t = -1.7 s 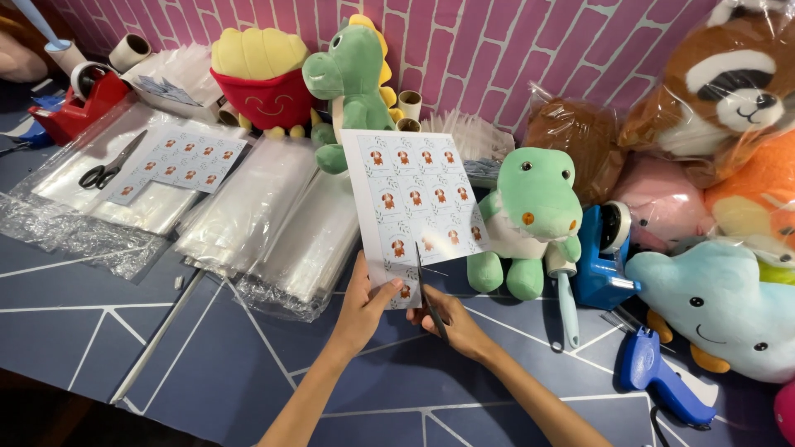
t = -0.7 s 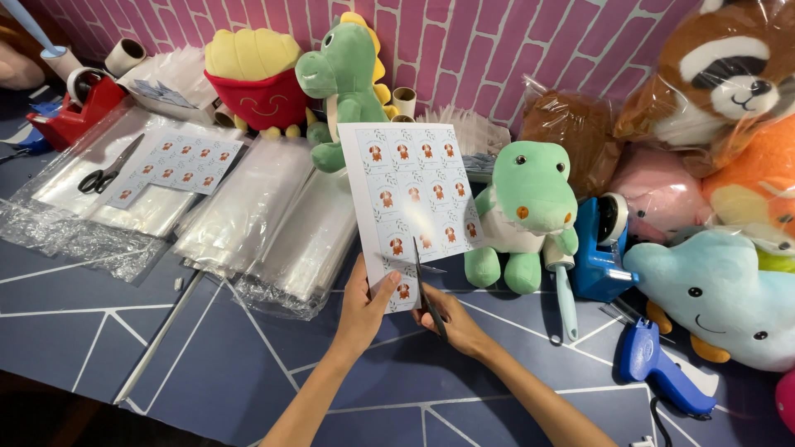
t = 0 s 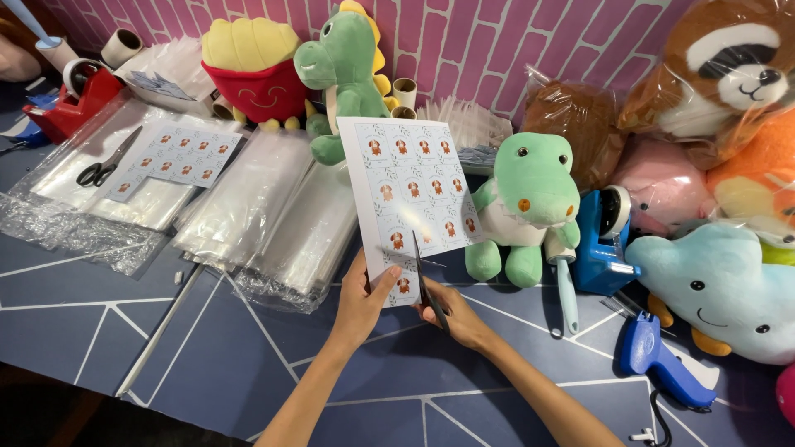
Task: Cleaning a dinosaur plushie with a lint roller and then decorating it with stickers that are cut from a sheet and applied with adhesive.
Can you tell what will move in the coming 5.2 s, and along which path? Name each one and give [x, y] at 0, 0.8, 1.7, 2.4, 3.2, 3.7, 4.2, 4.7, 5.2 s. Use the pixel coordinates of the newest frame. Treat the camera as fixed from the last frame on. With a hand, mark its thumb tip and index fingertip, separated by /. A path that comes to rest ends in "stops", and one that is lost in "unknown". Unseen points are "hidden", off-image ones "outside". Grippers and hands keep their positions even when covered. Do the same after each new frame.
printed sticker sheet with white border: [404, 196] [405, 194] [376, 171] [399, 206] [395, 217] [389, 227] stops
black-handled scissors: [424, 287] [424, 284] [417, 286] [481, 327] [481, 316] [498, 311] [497, 313] stops
small cut-out sticker tag: hidden hidden hidden [412, 269] [405, 284] [413, 266] [414, 279] stops
left hand: [402, 267]/[393, 234] [402, 266]/[385, 228] [376, 251]/[358, 215] [380, 259]/[364, 235] [391, 285]/[397, 265] [397, 272]/[395, 263] [399, 284]/[402, 274] stops
right hand: [416, 312]/[409, 308] [414, 308]/[417, 306] [411, 317]/[411, 307] [477, 361]/[486, 350] [479, 351]/[483, 331] [491, 336]/[483, 318] [489, 338]/[482, 317] [499, 348]/[505, 332] [493, 348]/[504, 336]

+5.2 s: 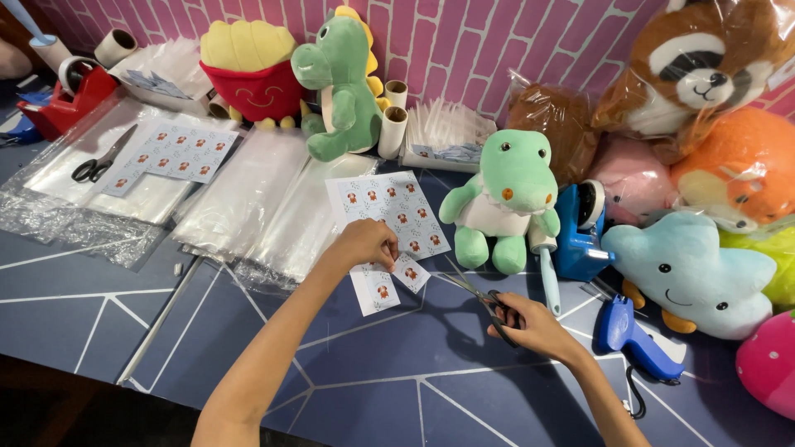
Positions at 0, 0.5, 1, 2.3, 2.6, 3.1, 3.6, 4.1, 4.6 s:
black-handled scissors: [482, 299] [485, 298] [503, 317] [590, 351] stops
small cut-out sticker tag: [410, 273] [407, 253] [385, 247] [441, 274] [450, 268] [451, 268] [452, 269] [472, 278] [485, 265]
left hand: [393, 273]/[392, 262] [391, 269]/[394, 256] [397, 260]/[399, 253] [430, 263]/[430, 260] [440, 259]/[440, 253] [444, 258]/[441, 251] [442, 260]/[437, 257] [469, 267]/[463, 261] [482, 253]/[483, 250]
right hand: [484, 329]/[493, 318] [489, 329]/[495, 313] [528, 345]/[528, 319] [446, 277]/[444, 270] [454, 273]/[456, 272] [455, 274]/[456, 272] [456, 274]/[457, 272] [493, 289]/[490, 280] [642, 360]/[654, 321]

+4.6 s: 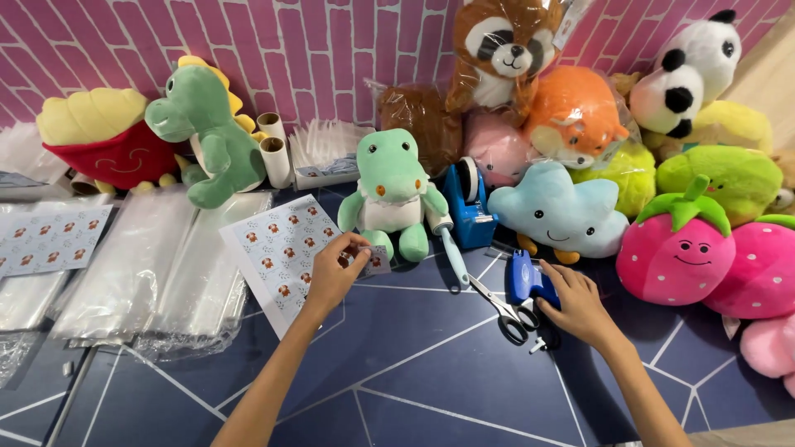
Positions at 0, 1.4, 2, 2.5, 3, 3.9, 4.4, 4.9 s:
small cut-out sticker tag: [375, 261] [329, 206] [332, 204] [333, 202] [331, 201] [322, 208] [330, 207] [336, 208]
blue tagging gun: [532, 282] [362, 248] [363, 250] [363, 250] [364, 251] [367, 243] [372, 235] [371, 234]
left hand: [369, 251]/[370, 248] [322, 195]/[323, 197] [329, 199]/[325, 196] [326, 201]/[323, 197] [325, 198]/[325, 198] [319, 199]/[326, 200] [330, 207]/[334, 203] [337, 204]/[340, 205]
right hand: [540, 300]/[540, 263] [342, 242]/[343, 236] [344, 238]/[350, 237] [343, 238]/[350, 236] [342, 240]/[348, 240] [344, 232]/[341, 241] [347, 231]/[343, 239] [348, 227]/[345, 238]

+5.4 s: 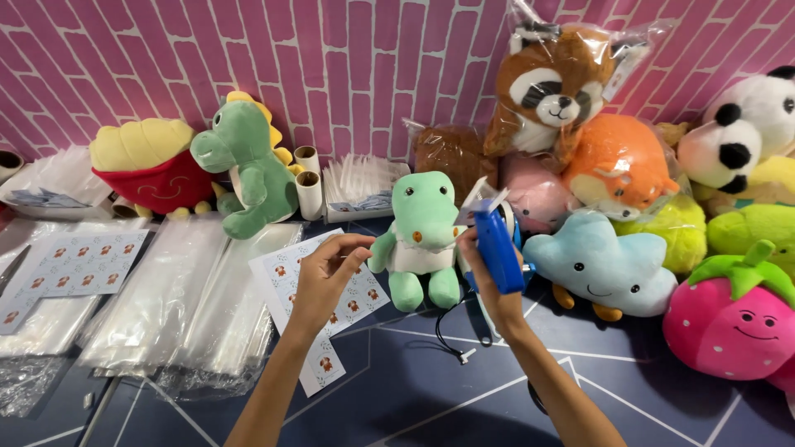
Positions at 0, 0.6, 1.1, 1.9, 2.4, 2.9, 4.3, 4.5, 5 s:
small cut-out sticker tag: [477, 196] [464, 191] [467, 240] [462, 205] [444, 188] [421, 194] [442, 226] stops
blue tagging gun: [497, 250] [482, 234] [474, 287] [484, 247] [466, 235] [453, 233] [451, 260] stops
light green dinosaur plushie with white belly: [422, 236] [424, 240] [427, 255] [432, 268] [422, 266] [422, 269] [415, 264] stops
left hand: [369, 250]/[375, 242] [407, 227]/[408, 227] [427, 228]/[414, 199] [439, 243]/[437, 225] [414, 217]/[417, 209] [415, 226]/[416, 220] [395, 212]/[395, 214] [396, 211]/[395, 212] [406, 214]/[403, 214]
right hand: [465, 241]/[461, 244] [453, 234]/[460, 220] [452, 278]/[461, 266] [453, 242]/[461, 218] [438, 222]/[441, 214] [429, 227]/[433, 221] [441, 260]/[444, 249] [444, 277]/[439, 244] [453, 270]/[445, 243]

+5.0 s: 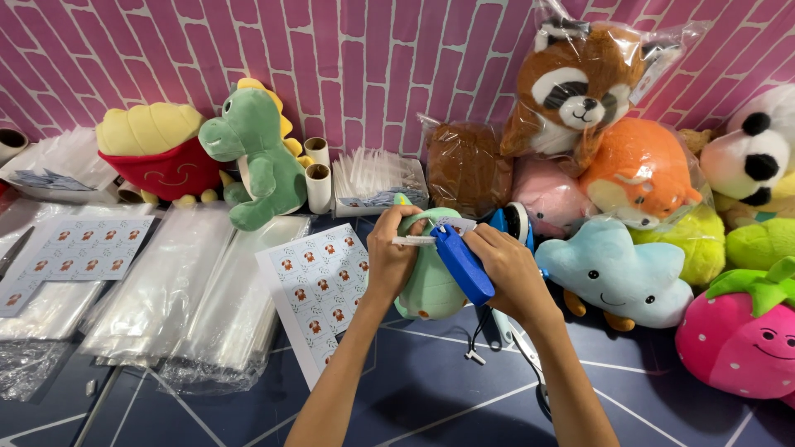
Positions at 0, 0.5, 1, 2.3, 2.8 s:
left hand: [424, 214]/[421, 214] [427, 216]/[422, 216] [427, 224]/[428, 222] [430, 232]/[445, 221] [436, 231]/[450, 222]
right hand: [469, 274]/[462, 246] [470, 278]/[462, 245] [463, 276]/[462, 247] [463, 255]/[470, 239] [460, 259]/[471, 246]

